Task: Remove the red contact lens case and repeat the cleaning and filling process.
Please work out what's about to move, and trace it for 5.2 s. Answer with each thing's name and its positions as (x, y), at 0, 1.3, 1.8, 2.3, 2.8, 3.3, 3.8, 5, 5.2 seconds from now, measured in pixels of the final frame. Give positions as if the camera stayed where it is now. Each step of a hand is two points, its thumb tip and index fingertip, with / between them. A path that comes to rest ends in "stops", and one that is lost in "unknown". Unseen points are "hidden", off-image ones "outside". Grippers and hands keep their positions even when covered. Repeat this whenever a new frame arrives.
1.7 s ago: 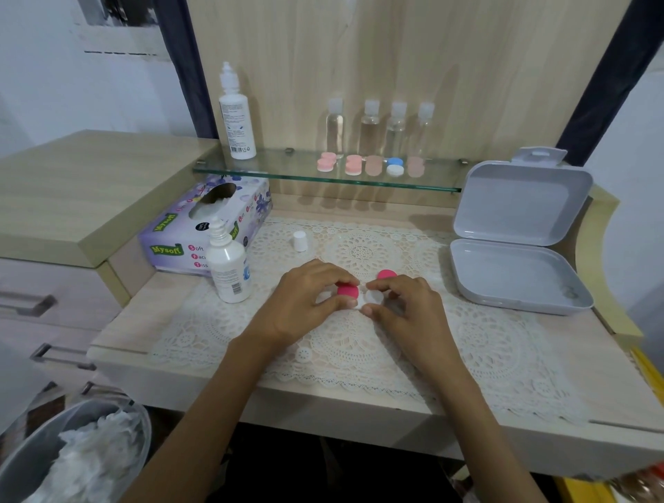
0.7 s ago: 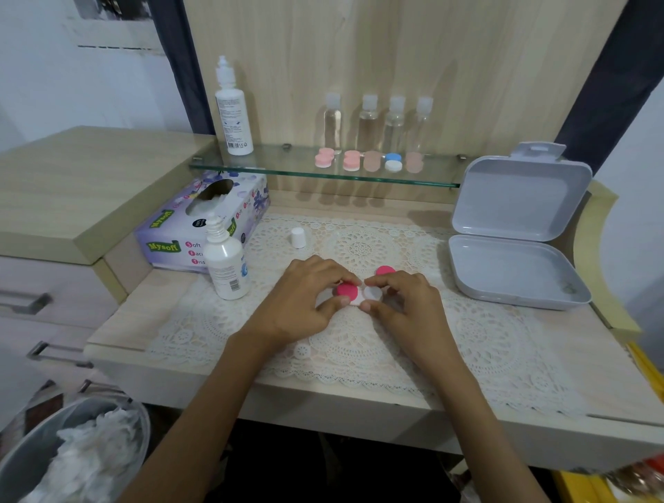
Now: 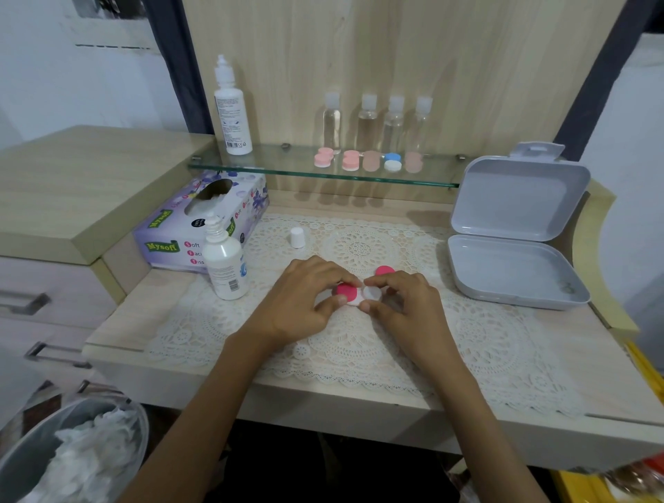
red lens case cap: (384, 271) (384, 271) (384, 271) (383, 274) (379, 282) (372, 293) stops
right hand: (359, 299)/(363, 278) (359, 299)/(363, 278) (360, 300)/(363, 279) (393, 293)/(377, 255) (382, 285)/(368, 267) (364, 298)/(363, 283) (370, 300)/(361, 283) (361, 296)/(369, 293) (363, 292)/(368, 270)

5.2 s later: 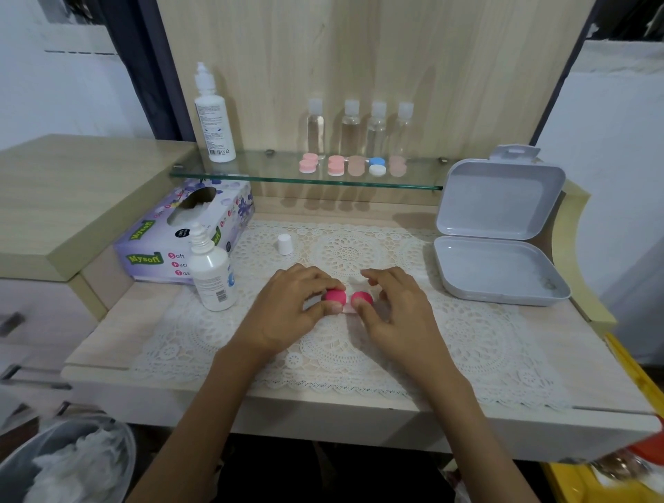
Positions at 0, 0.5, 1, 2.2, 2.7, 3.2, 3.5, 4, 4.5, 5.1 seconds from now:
red and white contact lens case: (349, 303) (348, 302) (348, 301) (348, 302) (353, 296) (361, 279) (409, 169) (418, 158) (414, 163) (412, 162)
red lens case cap: (335, 297) (335, 297) (334, 296) (335, 296) (344, 286) (357, 268) (406, 162) (417, 154) (413, 157) (410, 157)
red lens case cap: (362, 299) (361, 300) (361, 299) (362, 299) (364, 299) (368, 285) (415, 175) hidden hidden hidden
left hand: (346, 302)/(346, 286) (345, 301)/(345, 285) (344, 301)/(346, 286) (347, 304)/(348, 285) (338, 289)/(328, 263) (335, 287)/(323, 256) (332, 285)/(322, 254) (331, 285)/(323, 253) (329, 282)/(322, 251) (331, 280)/(323, 248)
right hand: (353, 297)/(357, 275) (357, 299)/(355, 275) (344, 301)/(358, 283) (358, 306)/(354, 299) (353, 302)/(352, 290) (356, 285)/(363, 277) (401, 175)/(411, 173) (421, 150)/(436, 154) (418, 162)/(432, 159) (395, 150)/(404, 125)

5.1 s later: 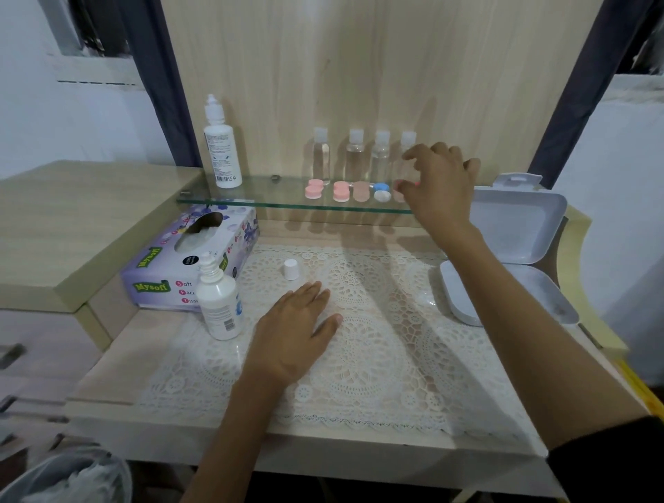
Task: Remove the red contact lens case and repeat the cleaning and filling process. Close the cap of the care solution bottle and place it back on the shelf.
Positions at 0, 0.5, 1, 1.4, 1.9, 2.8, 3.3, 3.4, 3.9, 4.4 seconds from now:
small white care solution bottle: (220, 304) (220, 304) (220, 304) (235, 294) (286, 290) stops
small white bottle cap: (292, 270) (292, 270) (301, 272) (306, 272) (297, 237) (276, 249) (276, 249) (278, 249) stops
left hand: (339, 307)/(330, 274) (325, 305)/(325, 297) (252, 278)/(213, 241) (259, 285)/(223, 256) (314, 294)/(285, 259) (309, 298)/(290, 270) stops
right hand: (400, 177)/(409, 153) (326, 276)/(299, 259) (303, 276)/(297, 262) (305, 276)/(300, 263) (302, 241)/(293, 221) (261, 266)/(277, 244) (266, 259)/(275, 244) (261, 265)/(280, 243) (258, 273)/(279, 245) (258, 284)/(273, 248)

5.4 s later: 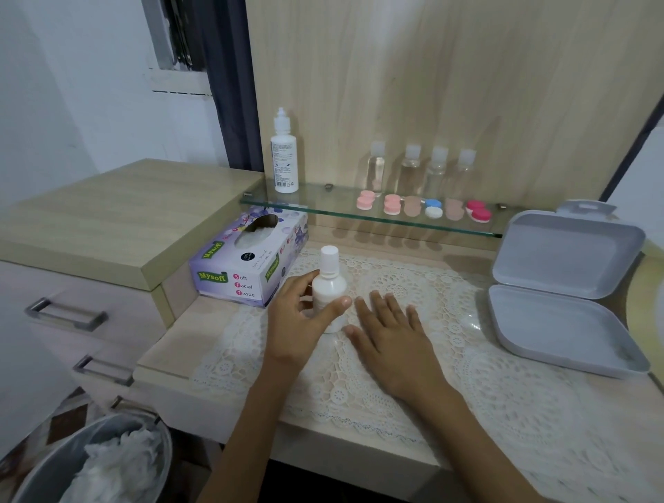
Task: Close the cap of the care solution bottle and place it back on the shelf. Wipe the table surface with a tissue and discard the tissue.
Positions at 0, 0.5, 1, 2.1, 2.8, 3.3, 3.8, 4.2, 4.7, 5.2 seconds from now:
small white care solution bottle: (329, 295) (321, 203) (329, 171) stops
small white bottle cap: (329, 258) (322, 163) (330, 136) stops
white tissue: hidden hidden hidden hidden (263, 231) (264, 235) (264, 204) (348, 229) (365, 315) (360, 328)
left hand: (348, 299)/(329, 272) (335, 203)/(317, 183) (342, 168)/(323, 159) (259, 235)/(258, 230) (254, 223)/(259, 224) (257, 236)/(262, 235) (245, 183)/(252, 184) (340, 220)/(350, 220) (351, 303)/(363, 296) (295, 345)/(290, 307)
right hand: (350, 324)/(359, 291) (352, 323)/(360, 289) (353, 321)/(360, 287) (353, 324)/(359, 290) (356, 324)/(359, 289) (352, 321)/(359, 290) (351, 322)/(359, 290) (370, 314)/(367, 286) (408, 283)/(409, 258) (347, 332)/(352, 294)

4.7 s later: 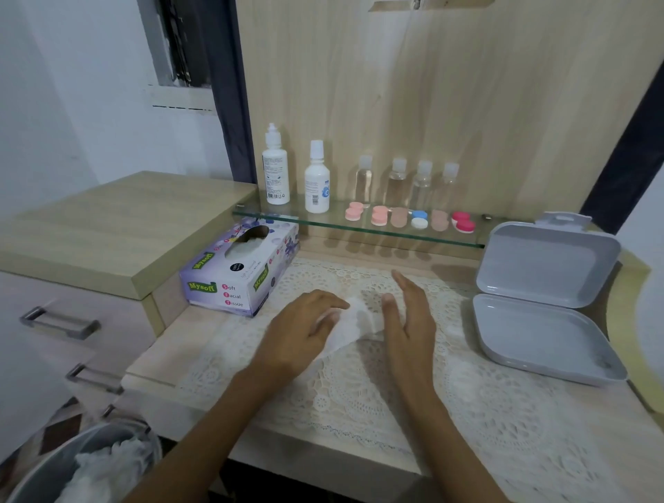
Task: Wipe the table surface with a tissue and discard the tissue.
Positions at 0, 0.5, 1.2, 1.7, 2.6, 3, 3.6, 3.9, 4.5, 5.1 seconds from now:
white tissue: (350, 324) (345, 337) (339, 302) (349, 371) (396, 293) (389, 332) (432, 400) (474, 399) (481, 399) (447, 400)
left hand: (336, 312)/(349, 305) (278, 353)/(277, 315) (280, 352)/(278, 310) (276, 353)/(276, 312) (279, 357)/(276, 320) (278, 358)/(277, 318) (281, 358)/(276, 326) (280, 363)/(279, 320) (287, 368)/(287, 332) (282, 370)/(289, 335)
right hand: (390, 292)/(392, 268) (332, 340)/(338, 303) (320, 304)/(332, 276) (340, 379)/(334, 333) (377, 292)/(390, 271) (375, 331)/(386, 300) (440, 423)/(423, 357) (468, 398)/(472, 352) (474, 407)/(471, 350) (436, 407)/(452, 352)

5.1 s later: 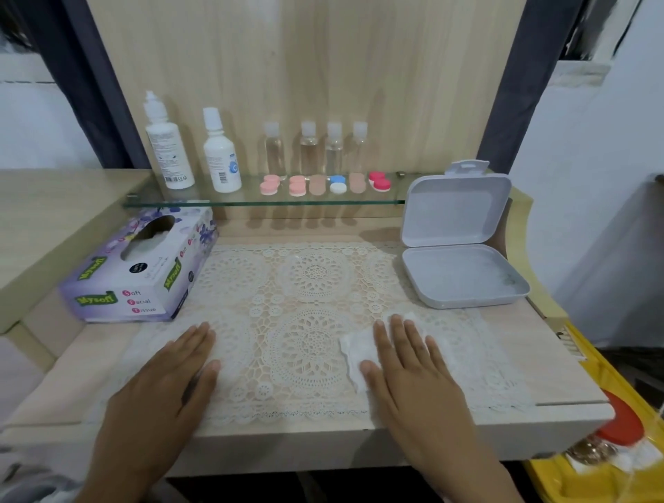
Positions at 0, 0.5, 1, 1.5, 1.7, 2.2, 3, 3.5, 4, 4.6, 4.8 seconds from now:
white tissue: (386, 353) (357, 277) (314, 258) (265, 312) (259, 326) (251, 283) (239, 312) (235, 372) (211, 332) (316, 369) (321, 367)
left hand: (215, 369)/(218, 330) (219, 365)/(218, 330) (214, 363)/(217, 338) (212, 362)/(214, 339) (213, 362)/(213, 340) (200, 379)/(205, 349) (172, 400)/(182, 362) (171, 401)/(181, 363) (162, 406)/(177, 366) stops
right hand: (376, 363)/(385, 307) (339, 279)/(351, 254) (290, 259)/(307, 238) (244, 322)/(248, 285) (239, 337)/(244, 297) (227, 289)/(240, 261) (216, 320)/(223, 284) (209, 381)/(207, 340) (192, 342)/(189, 305) (314, 386)/(287, 342) (314, 381)/(312, 345)

